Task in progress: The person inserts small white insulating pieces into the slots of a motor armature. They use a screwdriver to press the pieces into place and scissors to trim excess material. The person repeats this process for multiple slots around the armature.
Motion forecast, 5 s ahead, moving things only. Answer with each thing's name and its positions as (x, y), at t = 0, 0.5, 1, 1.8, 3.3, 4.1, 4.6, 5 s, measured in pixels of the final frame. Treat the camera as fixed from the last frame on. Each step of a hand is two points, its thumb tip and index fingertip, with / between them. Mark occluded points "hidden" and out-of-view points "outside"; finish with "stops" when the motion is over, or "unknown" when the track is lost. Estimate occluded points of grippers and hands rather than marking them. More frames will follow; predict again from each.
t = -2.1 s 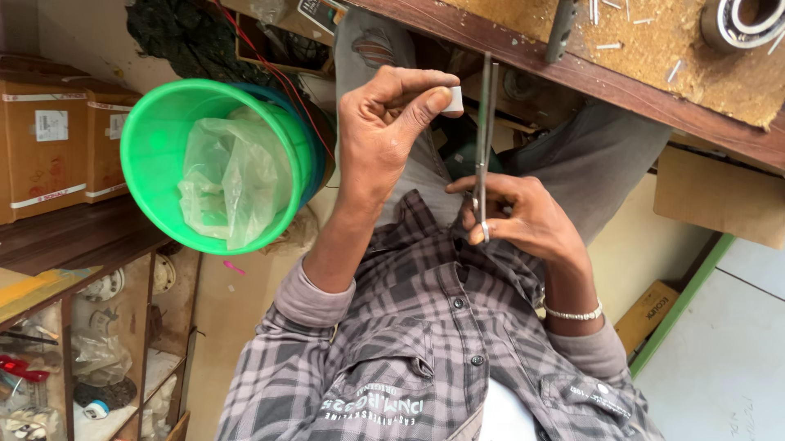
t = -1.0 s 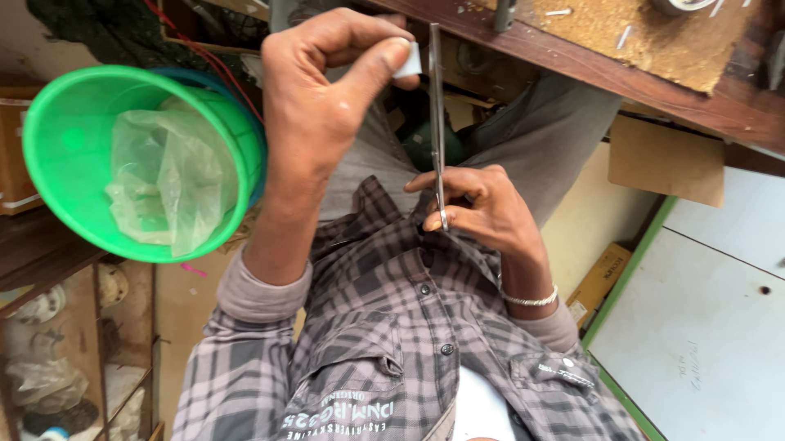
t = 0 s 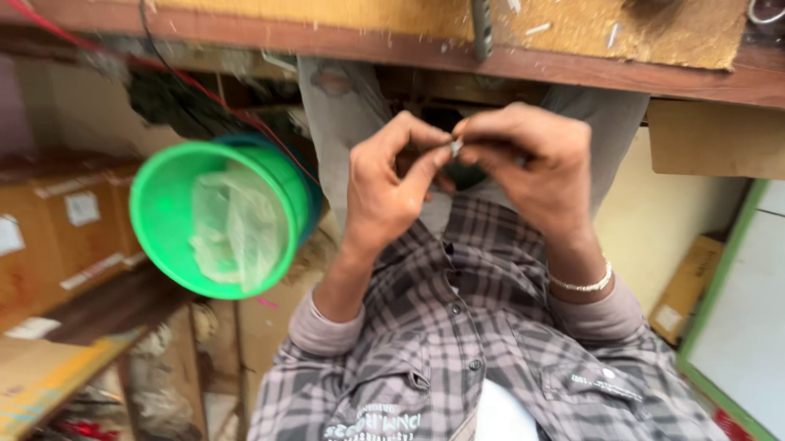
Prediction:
motor armature with copper windings and shaft: (481, 22) (481, 22) (481, 22) (481, 22) hidden hidden hidden outside
small white insulating piece: (455, 147) (452, 167) (457, 144) (477, 149) (446, 163) (474, 181) outside outside
left hand: (442, 150)/(441, 148) (442, 166)/(446, 162) (447, 146)/(445, 138) (470, 146)/(476, 132) (438, 166)/(436, 153) (475, 177)/(475, 166) unknown
right hand: (460, 146)/(469, 128) (465, 177)/(473, 166) (455, 140)/(465, 131) (472, 142)/(479, 127) (443, 161)/(457, 146) (484, 173)/(486, 166) outside outside

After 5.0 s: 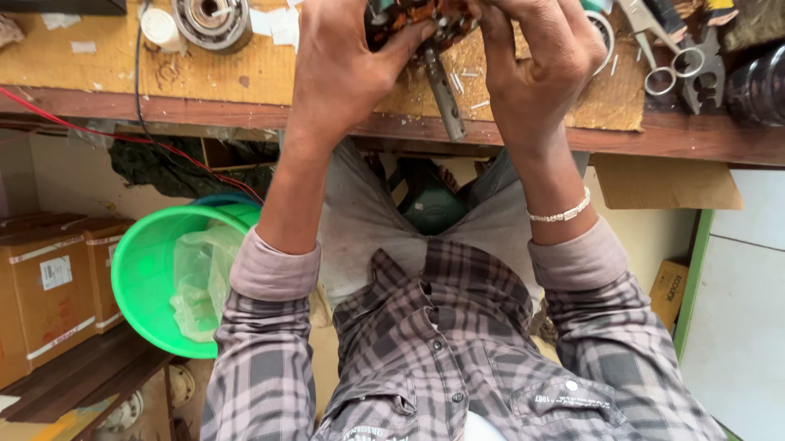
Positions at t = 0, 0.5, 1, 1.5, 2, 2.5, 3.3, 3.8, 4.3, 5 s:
motor armature with copper windings and shaft: (423, 17) (422, 21) (424, 21) (427, 21) (410, 39) (430, 24) (456, 24) (460, 31) (447, 43) (432, 47)
small white insulating piece: (492, 57) (480, 35) (467, 12) (448, 30) (432, 27) (435, 23) (451, 24) hidden hidden hidden
right hand: outside (481, 9)/(474, 0) (479, 6)/(490, 5) (465, 27)/(472, 29) (460, 26)/(457, 22) (458, 25)/(450, 18) (466, 35)/(451, 22) (465, 43)/(445, 36) (431, 64)/(471, 39) (441, 73)/outside

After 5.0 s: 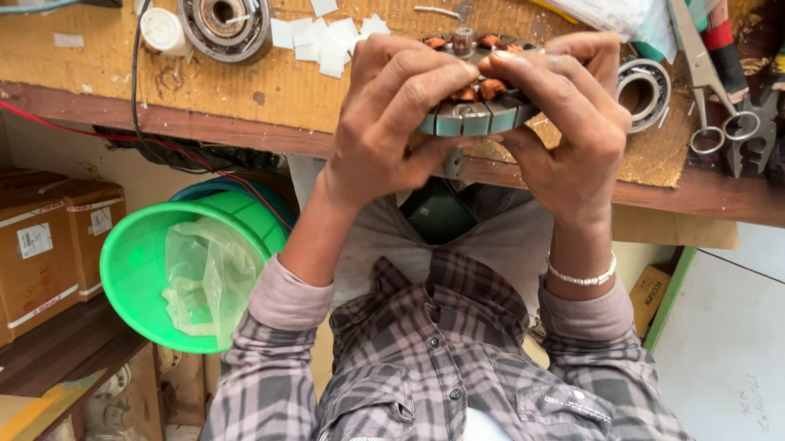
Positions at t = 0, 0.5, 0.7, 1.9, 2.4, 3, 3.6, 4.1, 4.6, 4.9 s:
motor armature with copper windings and shaft: (470, 88) (478, 79) (473, 77) (481, 74) (477, 77) (487, 78) (488, 68) (475, 90) (473, 88) (463, 83)
left hand: (481, 128)/(468, 66) (496, 119)/(477, 66) (490, 106)/(478, 66) (490, 102)/(483, 66) (488, 101)/(478, 72) (504, 118)/(489, 72) (503, 119)/(501, 82) (483, 138)/(472, 79) (457, 139)/(465, 75) (347, 113)/(327, 31)
right hand: (477, 121)/(505, 53) (493, 89)/(508, 45) (503, 88)/(507, 53) (507, 84)/(515, 65) (509, 87)/(513, 69) (500, 101)/(530, 60) (513, 88)/(537, 43) (506, 98)/(523, 54) (773, 139)/(777, 118) (713, 174)/(731, 151)

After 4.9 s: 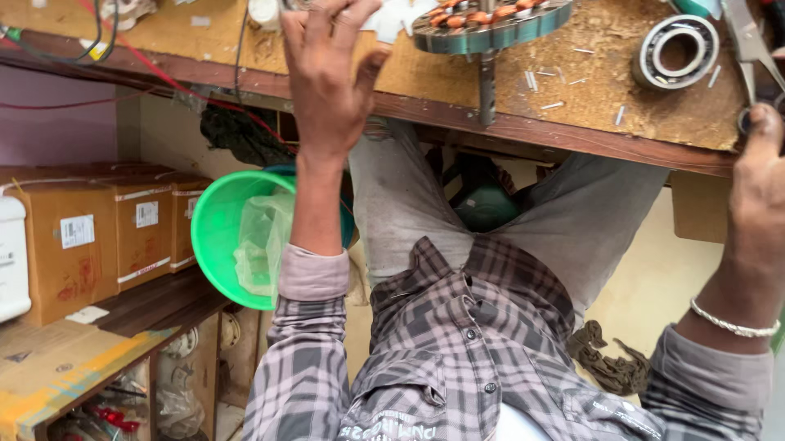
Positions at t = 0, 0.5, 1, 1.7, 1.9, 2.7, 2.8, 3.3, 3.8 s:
steel scissors: (751, 51) (759, 110) (753, 124) (733, 239) (582, 247) (496, 209) (494, 208) (502, 204) (491, 220)
small white insulating piece: hidden hidden hidden (371, 120) (416, 150) (481, 182) (479, 182) (452, 167) (474, 188)
left hand: (389, 54)/outside (420, 118)/(363, 34) (394, 122)/(366, 64) (366, 121)/(367, 116) (407, 150)/(410, 136) (475, 173)/(479, 174) (473, 173)/(476, 175) (442, 173)/(445, 170) (463, 184)/(469, 176)
right hand: (760, 138)/(778, 112) (755, 198)/(743, 197) (744, 221)/(734, 223) (651, 244)/(668, 219) (554, 267)/(548, 232) (494, 292)/(479, 250) (495, 292)/(480, 252) (486, 286)/(479, 245) (489, 301)/(475, 253)

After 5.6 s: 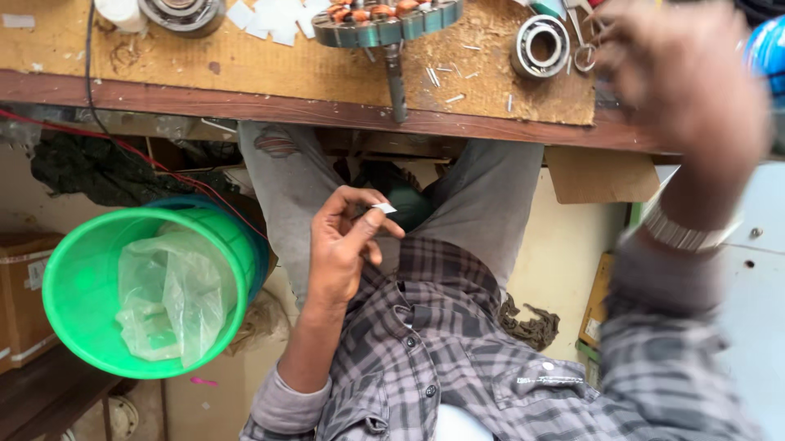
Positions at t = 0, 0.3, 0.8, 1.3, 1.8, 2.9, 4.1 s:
small white insulating piece: (384, 208) (404, 206) (411, 213) (410, 215) (412, 211) (402, 244) (375, 190)
left hand: (374, 212)/(374, 207) (400, 213)/(400, 208) (403, 212)/(407, 207) (401, 216)/(402, 217) (416, 212)/(413, 200) (390, 246)/(394, 240) (370, 197)/(366, 189)
right hand: (617, 27)/outside (412, 209)/(412, 194) (424, 232)/(428, 214) (419, 223)/(425, 202) (432, 208)/(430, 197) (415, 260)/(429, 247) (380, 187)/(386, 177)

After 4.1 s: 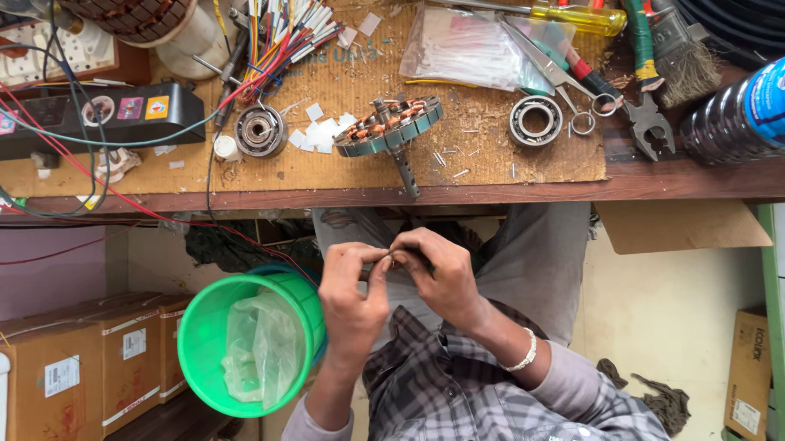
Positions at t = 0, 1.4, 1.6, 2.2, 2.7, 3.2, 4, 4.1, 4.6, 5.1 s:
motor armature with copper windings and shaft: (390, 129) (390, 129) (390, 129) (398, 118) (393, 108) (393, 120) (403, 120) (404, 116) (401, 107) (395, 91)
small white insulating piece: (390, 254) (455, 256) (468, 218) (411, 151) (403, 139) (409, 123) (403, 125) (404, 123) (419, 113) (403, 109)
left hand: (386, 259)/(381, 253) (419, 274)/(393, 224) (399, 169)/(384, 134) (394, 132)/(378, 103) (389, 118)/(375, 96) (393, 124)/(388, 101) (398, 123)/(393, 99) (397, 121)/(392, 95) (395, 113)/(390, 87) (389, 99)/(379, 70)
right hand: (396, 251)/(399, 243) (465, 255)/(463, 240) (473, 217)/(480, 209) (412, 143)/(417, 145) (405, 130)/(416, 127) (414, 117)/(423, 117) (419, 124)/(411, 118) (420, 120)/(411, 117) (426, 102)/(426, 103) (416, 99)/(411, 98)

